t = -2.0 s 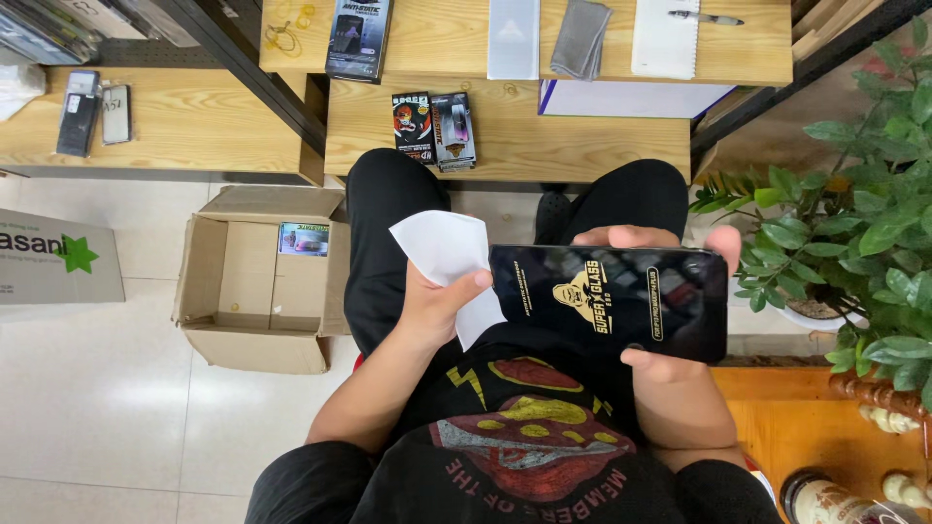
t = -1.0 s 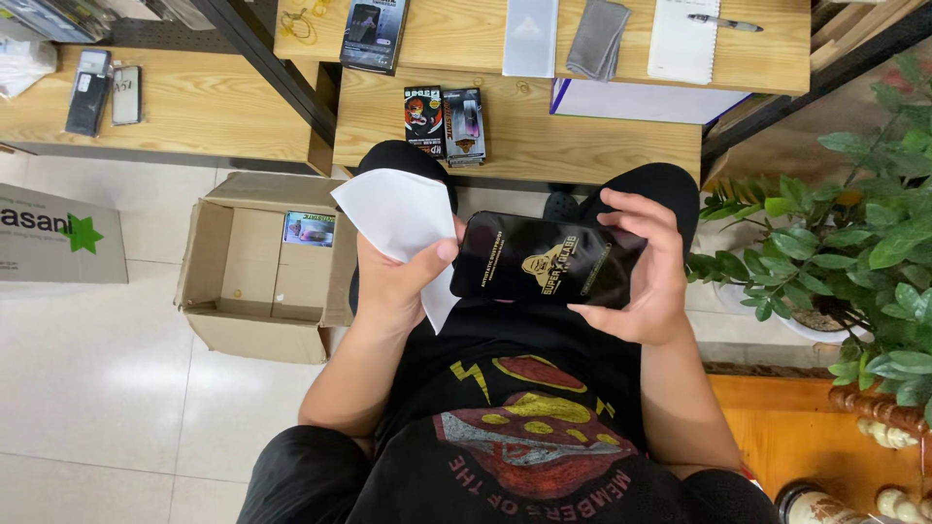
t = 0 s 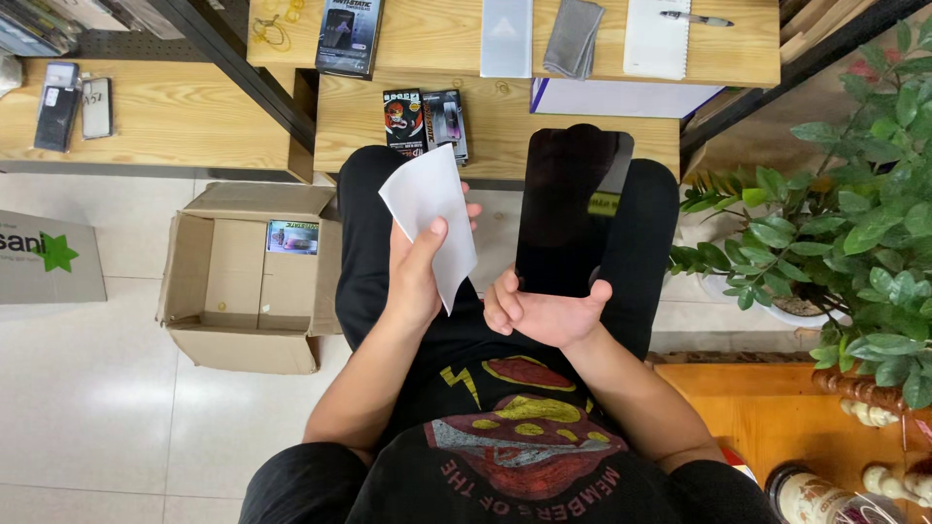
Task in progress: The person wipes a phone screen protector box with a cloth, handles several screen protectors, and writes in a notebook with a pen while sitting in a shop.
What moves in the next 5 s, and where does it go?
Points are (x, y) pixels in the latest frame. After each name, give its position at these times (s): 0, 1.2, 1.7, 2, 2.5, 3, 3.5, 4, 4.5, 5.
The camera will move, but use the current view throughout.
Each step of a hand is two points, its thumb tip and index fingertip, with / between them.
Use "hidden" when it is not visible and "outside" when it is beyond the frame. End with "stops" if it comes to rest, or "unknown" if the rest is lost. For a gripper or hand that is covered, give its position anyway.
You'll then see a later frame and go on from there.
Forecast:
black Super X Glass screen protector: (574, 213) (456, 206) (463, 207) (461, 205) (467, 212) (480, 257) (457, 203) (473, 224) (477, 240) (450, 209)
white paper sleeve: (433, 218) (463, 201) (465, 204) (464, 203) (464, 208) (491, 281) (453, 185) (475, 225) (481, 205) (447, 195)
gray cleaning cloth: (574, 38) (574, 38) (571, 29) (573, 32) (555, 183) (458, 183) (437, 251) (507, 187) (449, 204) (420, 260)
left hand: (445, 221)/(444, 185) (415, 176)/(467, 160) (430, 178)/(477, 164) (431, 178)/(477, 162) (433, 182)/(482, 169) (456, 198)/(489, 196) (418, 183)/(479, 173) (447, 186)/(497, 183) (449, 193)/(489, 193) (411, 180)/(470, 168)
right hand: (609, 292)/(510, 288) (517, 235)/(531, 203) (570, 97)/(572, 54) (580, 64)/(585, 60) (586, 145)/(573, 153) (463, 194)/(446, 188) (457, 280)/(430, 271) (526, 171)/(527, 164) (465, 202)/(458, 196) (455, 267)/(431, 263)

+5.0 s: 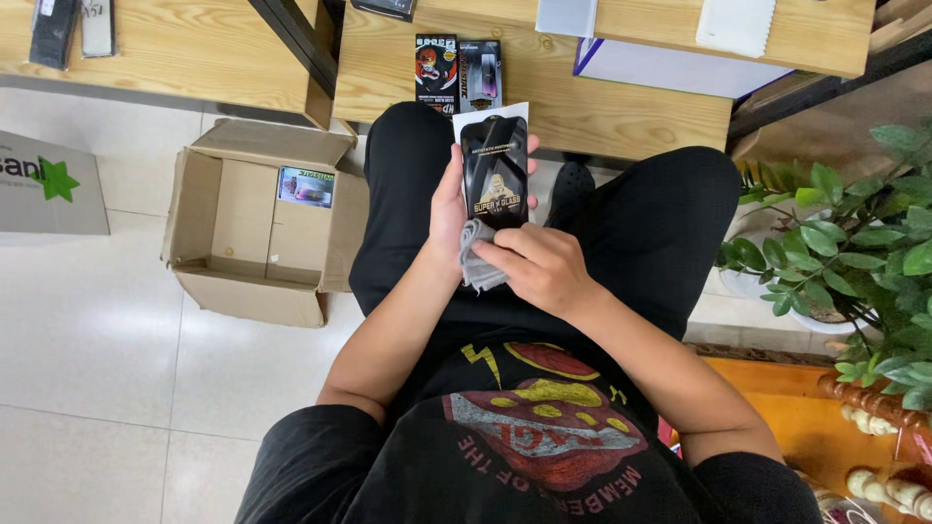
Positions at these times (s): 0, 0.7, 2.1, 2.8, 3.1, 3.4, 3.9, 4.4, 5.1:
black Super X Glass screen protector: (495, 183) (517, 187) (488, 180) (492, 183) (492, 186) (513, 212) (501, 191) (474, 186) (545, 136)
white paper sleeve: (494, 167) (513, 164) (483, 165) (485, 165) (485, 170) (514, 201) (495, 170) (467, 168) (542, 110)
gray cleaning cloth: (485, 255) (503, 195) (521, 282) (506, 247) (526, 275) (546, 162) (495, 266) (532, 281) (634, 125)
left hand: (456, 146)/(523, 139) (487, 165)/(519, 165) (444, 134)/(512, 125) (448, 144)/(512, 152) (450, 142)/(516, 140) (486, 160)/(531, 160) (462, 148)/(530, 141) (423, 136)/(490, 114) (490, 55)/(597, 69)
right hand: (503, 252)/(474, 244) (505, 199)/(487, 187) (534, 272)/(514, 260) (518, 251)/(496, 236) (534, 264)/(517, 245) (555, 171)/(550, 146) (487, 269)/(470, 260) (539, 277)/(535, 267) (635, 115)/(648, 98)

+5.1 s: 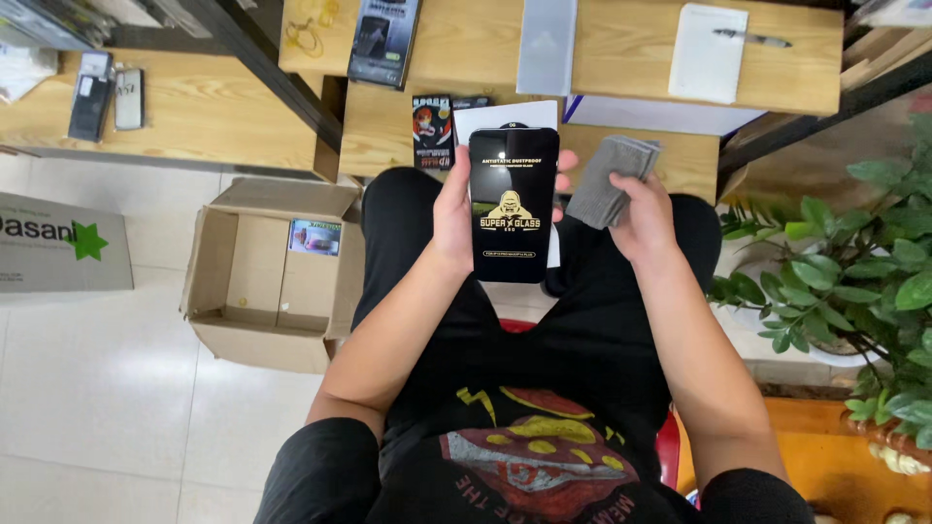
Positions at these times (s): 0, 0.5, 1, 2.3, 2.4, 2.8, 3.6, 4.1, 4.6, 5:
black Super X Glass screen protector: (513, 205) (526, 121) (522, 104) (517, 100) (525, 106) (536, 103) (531, 104) (539, 121) (544, 130) (569, 120)
white paper sleeve: (508, 183) (523, 97) (520, 83) (516, 79) (519, 94) (532, 96) (525, 94) (549, 83) (554, 122) (530, 146)
gray cleaning cloth: (610, 179) (622, 85) (622, 64) (628, 3) stops
left hand: (458, 139)/(555, 146) (472, 57)/(563, 54) (471, 43)/(561, 46) (472, 36)/(546, 40) (481, 42)/(555, 49) (493, 49)/(566, 47) (490, 44)/(552, 38) (538, 43)/(573, 77) (551, 35)/(584, 63) (549, 60)/(577, 85)
right hand: (611, 170)/(623, 153) (612, 107)/(659, 68) (639, 84)/(661, 42) (566, 68)/(564, 47) (568, 64)/(564, 42) (584, 58)/(577, 38) (575, 65)/(565, 50) (605, 51)/(596, 4) (584, 152)/(564, 51) (621, 108)/(576, 24)

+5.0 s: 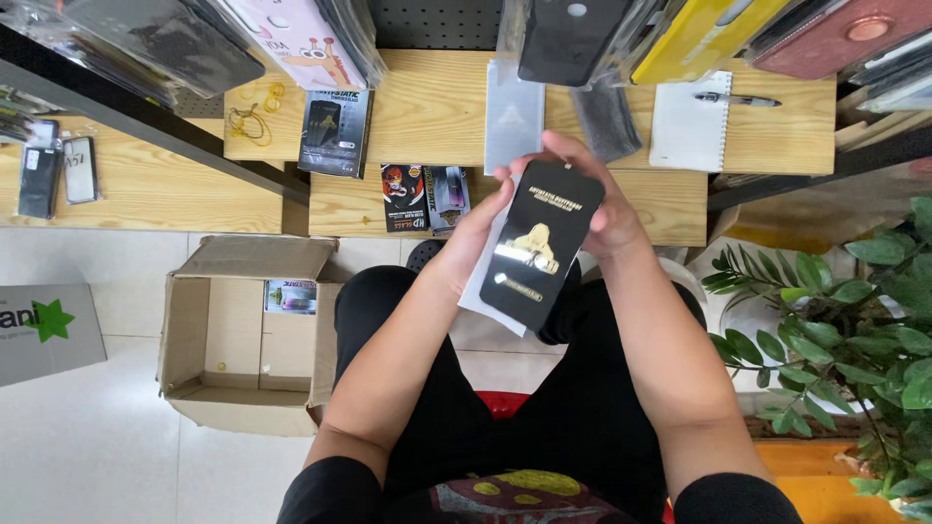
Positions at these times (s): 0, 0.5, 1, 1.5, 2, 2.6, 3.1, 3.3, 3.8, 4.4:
black Super X Glass screen protector: (542, 243) (660, 164) (638, 168) (623, 161) (589, 173) (607, 167) (514, 229) hidden hidden hidden
white paper sleeve: (501, 269) (524, 246) (545, 274) (556, 282) (548, 285) (564, 276) (514, 229) (502, 210) (527, 131) (507, 127)
stack of white-sleeved screen protectors: (514, 114) (514, 114) (514, 114) (514, 114) (514, 114) (514, 114) (514, 114) (514, 114) (514, 114) (502, 129)
left hand: (515, 178)/(549, 198) (551, 233)/(512, 243) (571, 249)/(569, 257) (577, 242)/(576, 255) (563, 224)/(570, 228) (574, 239)/(575, 227) (530, 186)/(520, 184) (511, 163)/(503, 166) (504, 151)/(476, 133) (500, 156)/(472, 134)
right hand: (599, 237)/(544, 134) (741, 119)/(690, 71) (712, 117)/(666, 70) (688, 116)/(657, 85) (638, 128)/(615, 106) (662, 132)/(635, 108) (557, 160)/(525, 166) (527, 171)/(524, 141) (531, 131)/(537, 125) (529, 141)/(546, 128)

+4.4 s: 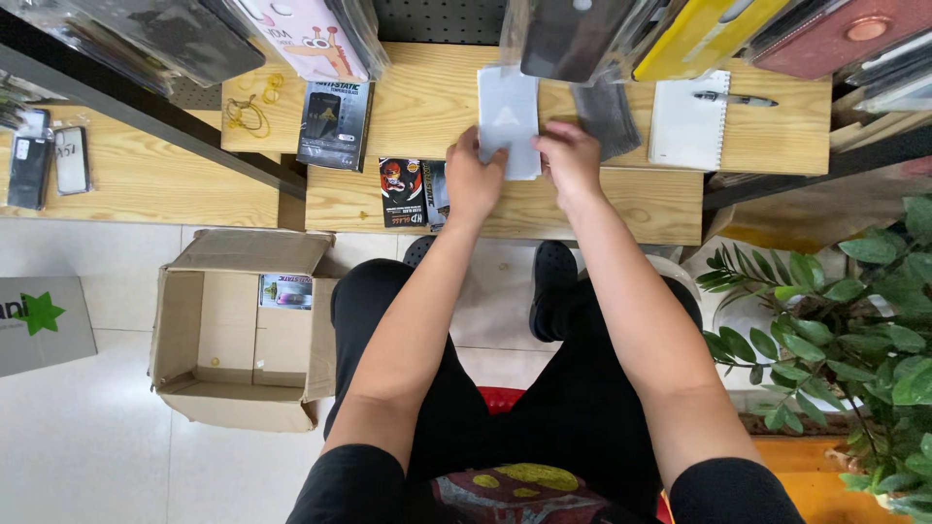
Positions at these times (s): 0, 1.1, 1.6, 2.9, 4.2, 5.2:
stack of white-sleeved screen protectors: (508, 122) (501, 110) (511, 112) (475, 189) (493, 163) (513, 153)
left hand: (500, 152)/(473, 130) (482, 136)/(462, 101) (503, 131)/(474, 94) (499, 176)/(516, 144) (507, 177)/(496, 142) (473, 168)/(477, 145)
right hand: (530, 137)/(547, 125) (516, 134)/(519, 119) (518, 133)/(520, 128) (508, 189)/(521, 185) (529, 168)/(540, 165) (571, 140)/(581, 134)

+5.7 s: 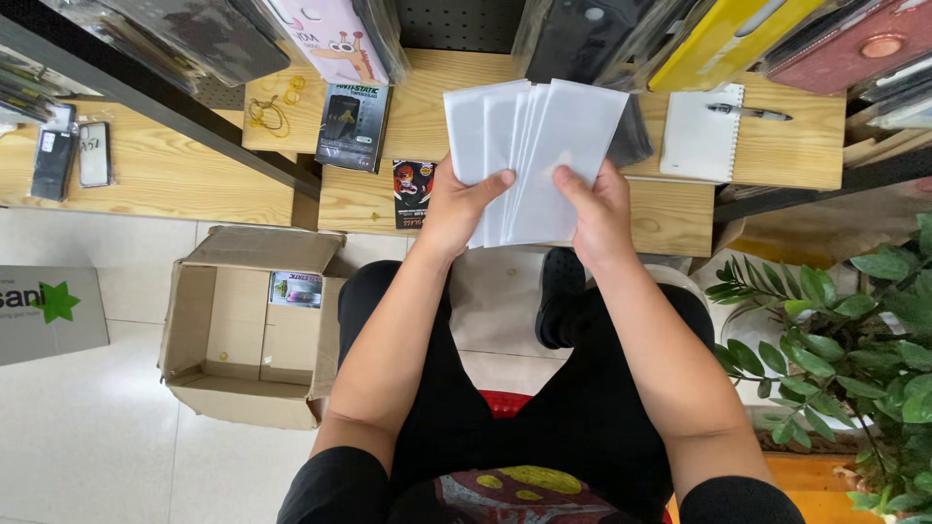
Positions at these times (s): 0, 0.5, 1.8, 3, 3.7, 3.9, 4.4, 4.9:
stack of white-sleeved screen protectors: (530, 162) (532, 160) (528, 119) (507, 174) (542, 227) (553, 284) (595, 452) (578, 507)
Antistatic screen protector box: (354, 125) (354, 125) (354, 125) (354, 125) (351, 143) (356, 134) (357, 257) (437, 411)
left hand: (522, 177)/(509, 148) (519, 171)/(506, 153) (518, 141)/(504, 98) (405, 102)/(380, 91) (381, 190)/(337, 137) (371, 191)/(325, 141) (369, 322)/(311, 275) (442, 449)/(359, 424)
right hand: (556, 164)/(569, 157) (555, 160)/(568, 155) (521, 142)/(548, 111) (501, 187)/(518, 166) (537, 239)/(553, 211) (560, 286)/(555, 251) (618, 450)/(589, 431) outside/(564, 470)

